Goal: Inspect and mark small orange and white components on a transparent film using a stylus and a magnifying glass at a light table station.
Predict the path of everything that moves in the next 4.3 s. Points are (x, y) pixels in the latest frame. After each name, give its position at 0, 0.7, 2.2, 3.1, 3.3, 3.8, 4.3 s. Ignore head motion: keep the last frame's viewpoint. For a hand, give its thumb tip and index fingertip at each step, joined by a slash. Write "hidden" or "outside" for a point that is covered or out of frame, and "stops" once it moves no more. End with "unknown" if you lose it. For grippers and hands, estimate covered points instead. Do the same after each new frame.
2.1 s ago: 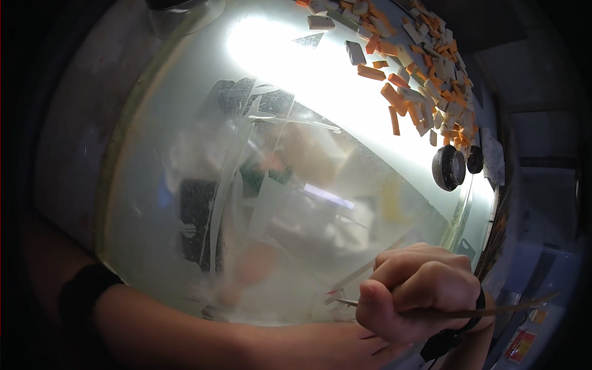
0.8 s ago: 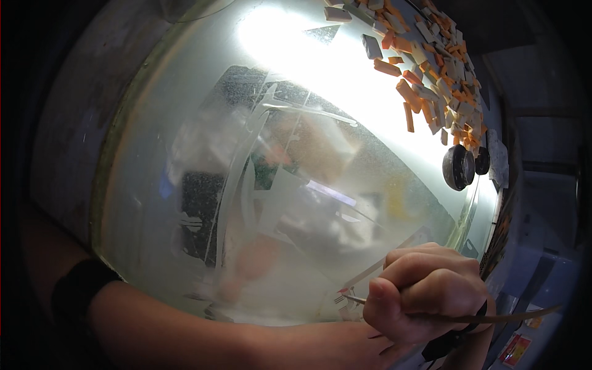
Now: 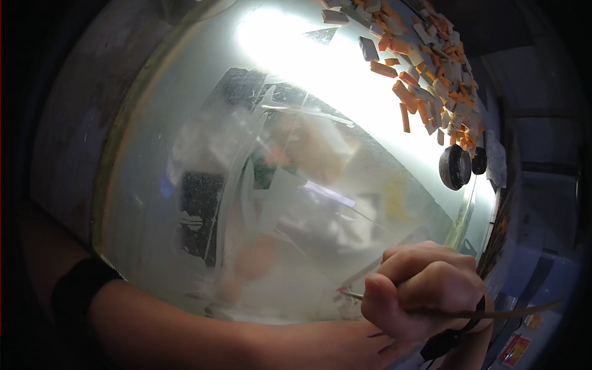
thin wooden stylus: (450, 314) (554, 194) (496, 177) stops
transparent film sheet: (312, 266) (312, 266) (312, 266) (312, 266) (312, 266) (398, 333) (386, 295)
small orange piece: hidden hidden hidden (355, 288) (356, 283) (355, 260) (341, 212)
left hand: outside/(427, 351) outside/(411, 358) (350, 365)/(426, 344) (345, 368)/(416, 347) (347, 364)/(416, 346) outside/(474, 314) (465, 234)/(421, 185)
right hand: (360, 284)/(403, 296) (521, 141)/(514, 156) (391, 270)/(392, 261) (367, 296)/(372, 281) (365, 290)/(371, 276) (482, 326)/(500, 314) (413, 361)/(422, 357)

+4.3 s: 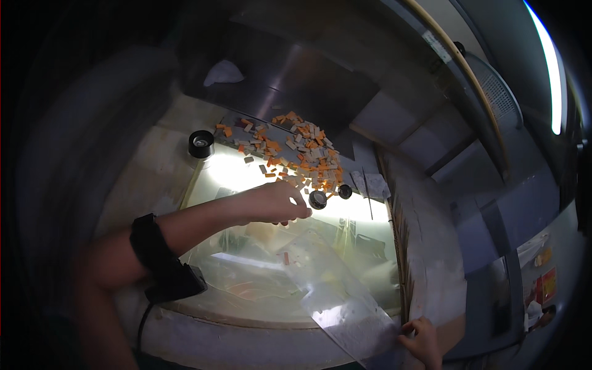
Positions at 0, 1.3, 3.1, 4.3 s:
transparent film sheet: (338, 296) (411, 343) hidden hidden
left hand: (314, 215)/(301, 212) (393, 327)/(406, 326) (292, 236)/(300, 201) outside/(353, 355)
right hand: (400, 339)/(406, 331) (480, 339)/(482, 335) (432, 320)/(422, 310) (349, 278)/(340, 265)

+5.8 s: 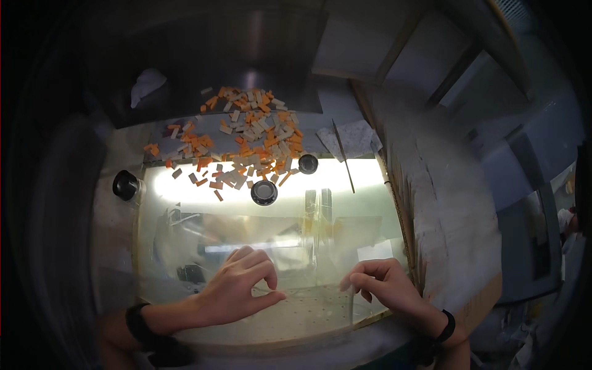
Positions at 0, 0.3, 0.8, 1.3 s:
transparent film sheet: (268, 313) (276, 315) (277, 310) (239, 308)
left hand: (281, 298)/(265, 288) (280, 299)/(273, 288) (281, 312)/(291, 305) (293, 316)/(276, 303)
right hand: (352, 278)/(343, 288) (347, 287)/(344, 290) (350, 280)/(349, 284) (347, 142)/(334, 130)

